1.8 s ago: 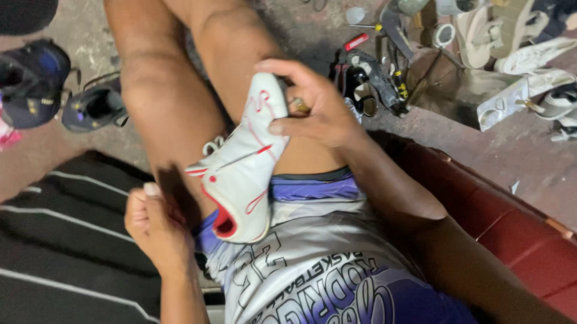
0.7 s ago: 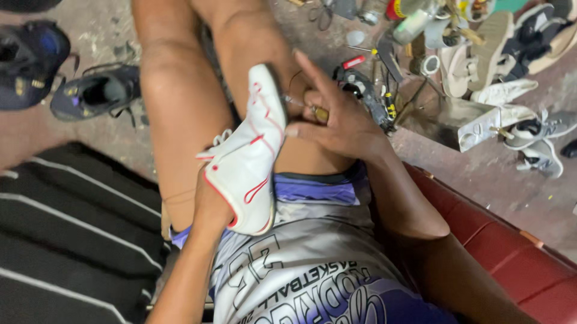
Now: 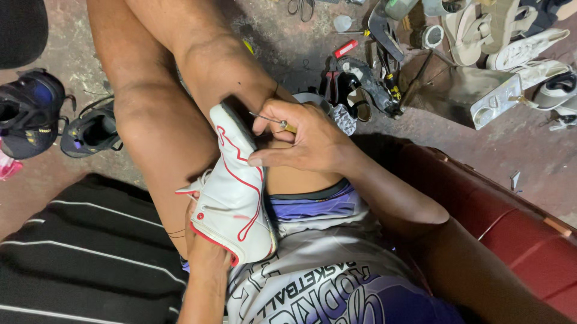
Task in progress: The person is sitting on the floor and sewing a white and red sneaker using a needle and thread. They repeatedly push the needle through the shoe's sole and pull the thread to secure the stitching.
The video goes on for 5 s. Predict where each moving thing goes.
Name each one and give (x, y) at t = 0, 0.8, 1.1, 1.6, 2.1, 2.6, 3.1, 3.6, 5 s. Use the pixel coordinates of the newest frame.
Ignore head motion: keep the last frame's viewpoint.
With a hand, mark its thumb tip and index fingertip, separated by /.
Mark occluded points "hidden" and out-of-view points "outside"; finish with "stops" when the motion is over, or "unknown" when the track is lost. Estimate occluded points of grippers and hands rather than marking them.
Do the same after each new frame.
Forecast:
white and red sneaker: (234, 184) (233, 199) (229, 183) (222, 206) (190, 240) (190, 247) (207, 237) (244, 207) (253, 194)
stitching awl: (282, 125) (268, 125) (262, 125) (244, 163) (221, 211) (207, 234) (237, 213) (289, 172) (311, 144)
black thread: (176, 233) (169, 214) (152, 217) (189, 159) (229, 96) (229, 96) (229, 96) (229, 96) hidden
left hand: (209, 197)/(217, 180) (233, 211)/(232, 202) (204, 231)/(213, 219) (256, 170)/(223, 88) (186, 271)/(154, 162) (193, 274)/(172, 179) (212, 234)/(202, 145) (272, 185)/(268, 129) (187, 173)/(176, 129)
right hand: (256, 163)/(263, 131) (213, 152)/(227, 142) (230, 130)/(245, 131) (234, 124)/(241, 140) (257, 208)/(226, 199) (242, 222)/(211, 224) (275, 210)/(245, 203) (317, 174)/(293, 168) (324, 155)/(315, 150)

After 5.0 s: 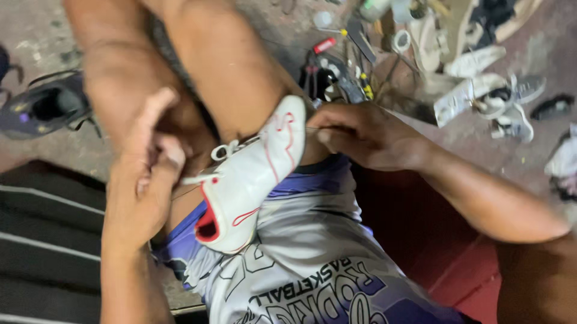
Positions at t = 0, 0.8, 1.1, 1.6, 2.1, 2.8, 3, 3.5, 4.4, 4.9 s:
white and red sneaker: (251, 178) (282, 152) (274, 170) (252, 165) (245, 159) (229, 158) (224, 153) (212, 156) (251, 148) (233, 157)
stitching awl: (313, 127) (349, 123) (342, 127) (330, 136) (317, 144) (298, 137) (292, 129) (290, 125) (321, 136) (337, 127)
black thread: hidden (147, 210) (155, 211) (145, 200) (144, 190) (134, 192) (130, 188) (199, 168) (308, 135) (312, 144)
left hand: (180, 151)/(171, 100) (203, 225)/(219, 227) (236, 221)/(238, 202) (231, 205)/(240, 185) (244, 173)/(250, 151) (238, 167)/(245, 142) (233, 150)/(242, 136) (209, 161)/(216, 148) (251, 185)/(239, 175) (303, 144)/(299, 135)
right hand: (326, 138)/(317, 134) (360, 128)/(346, 125) (356, 143)/(342, 138) (331, 163)/(326, 163) (320, 146)/(314, 145) (305, 138)/(298, 132) (301, 132)/(294, 123) (283, 135)/(303, 124) (310, 150)/(332, 140) (307, 170)/(305, 142)

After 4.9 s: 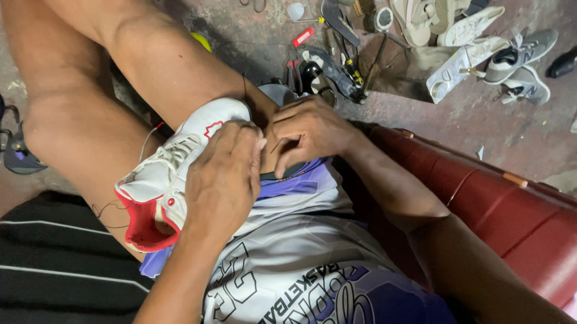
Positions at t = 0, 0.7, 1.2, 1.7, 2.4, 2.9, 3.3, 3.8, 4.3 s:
white and red sneaker: (185, 171) (160, 174) (164, 176) (156, 172) (194, 175) (159, 169) (160, 169) (180, 168) (189, 157)
stitching awl: (301, 119) (320, 98) (313, 68) (299, 86) (276, 118) (223, 115) (230, 110) (238, 104) (242, 101)
black thread: (267, 144) (273, 122) (257, 111) (250, 130) (109, 251) (94, 253) (90, 228) (89, 248) (91, 179)
left hand: (259, 145)/(254, 137) (243, 148)/(246, 87) (261, 153)/(232, 61) (247, 141)/(197, 40) (89, 212)/(45, 172) (10, 267)/(54, 270) (61, 255)/(53, 292) (49, 257)/(40, 255) (170, 182)/(172, 172)
right hand: (278, 169)/(273, 139) (304, 112)/(303, 114) (299, 67)/(298, 62) (333, 74)/(319, 56) (262, 133)/(248, 86) (202, 148)/(190, 79) (196, 142)/(184, 76) (221, 140)/(201, 76) (224, 136)/(203, 67)

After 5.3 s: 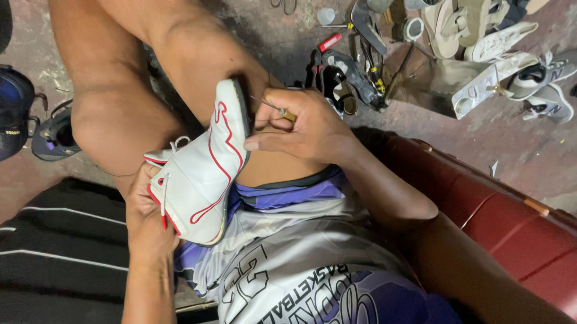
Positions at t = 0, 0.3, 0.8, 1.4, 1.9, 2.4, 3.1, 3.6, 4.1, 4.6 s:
white and red sneaker: (206, 167) (207, 170) (212, 178) (228, 183) (181, 221) (192, 252) (214, 230) (238, 230) (274, 199) (270, 197)
stitching awl: (281, 112) (312, 88) hidden hidden (321, 116) (186, 273) (228, 240) (281, 218) (321, 159) (328, 148)
black thread: (255, 103) (269, 113) (255, 69) (251, 76) (247, 85) (228, 88) (129, 164) (148, 160) (172, 152) (172, 152)
left hand: (181, 192)/(170, 188) (178, 199)/(183, 178) (182, 188)/(193, 193) (266, 164)/(227, 62) (192, 260)/(152, 135) (211, 296)/(164, 168) (235, 240)/(193, 146) (261, 218)/(252, 153) (314, 167)/(308, 118) (310, 156)/(305, 117)
right hand: (255, 149)/(269, 133) (284, 100)/(290, 106) (217, 122)/(234, 118) (242, 120)/(255, 127) (313, 109)/(289, 100) (235, 234)/(201, 240) (270, 218)/(237, 212) (300, 203)/(283, 196) (337, 165)/(322, 154) (318, 147)/(319, 145)

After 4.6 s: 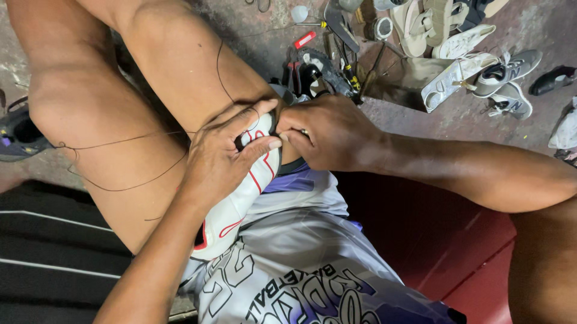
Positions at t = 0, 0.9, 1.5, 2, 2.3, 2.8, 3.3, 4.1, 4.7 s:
white and red sneaker: (239, 187) (251, 170) (240, 188) (234, 203) (244, 196) (239, 192) (230, 191) (240, 175) (238, 170)
stitching awl: (298, 132) (333, 116) (321, 123) (306, 132) hidden hidden hidden hidden (317, 127)
black thread: (126, 140) (143, 171) (77, 213) (104, 203) (115, 195) (115, 190) (132, 189) (137, 175) (133, 179)
left hand: (279, 142)/(272, 101) (127, 264)/(136, 267) (211, 188)/(209, 169) (219, 218)/(217, 196) (206, 203)/(210, 194) (197, 199)/(198, 187) (219, 202)/(225, 197) (241, 186)/(252, 160) (244, 175)/(255, 151)
right hand: (288, 134)/(289, 132) (322, 124)/(315, 118) (282, 164)/(280, 122) (230, 157)/(223, 150) (262, 133)/(270, 136) (259, 139)/(280, 143) (239, 170)/(250, 163) (318, 123)/(318, 101) (324, 129)/(321, 128)

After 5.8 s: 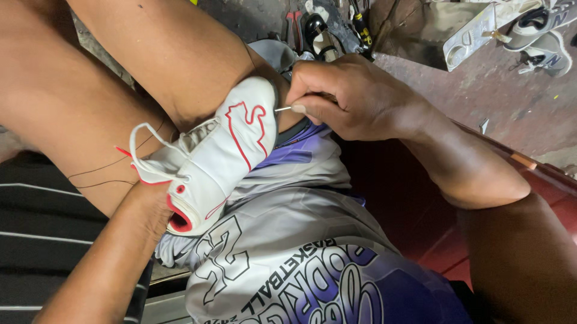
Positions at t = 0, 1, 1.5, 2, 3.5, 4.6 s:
white and red sneaker: (215, 160) (198, 170) (192, 171) (181, 163) (185, 173) (204, 155)
stitching awl: (288, 108) (256, 104) hidden hidden hidden (238, 90)
black thread: (99, 171) (91, 187) (270, 93) (286, 109) (253, 102) (50, 206)
left hand: (214, 149)/(226, 124) (184, 188)/(196, 164) (110, 221)/(121, 206) (284, 114)/(280, 104) (270, 126)/outside (49, 255)/(85, 252)
right hand: (299, 104)/(299, 104) (253, 115)/(286, 95) (296, 98)/(335, 75) (284, 124)/(295, 107) (366, 44)/(338, 41) (219, 118)/(197, 53)

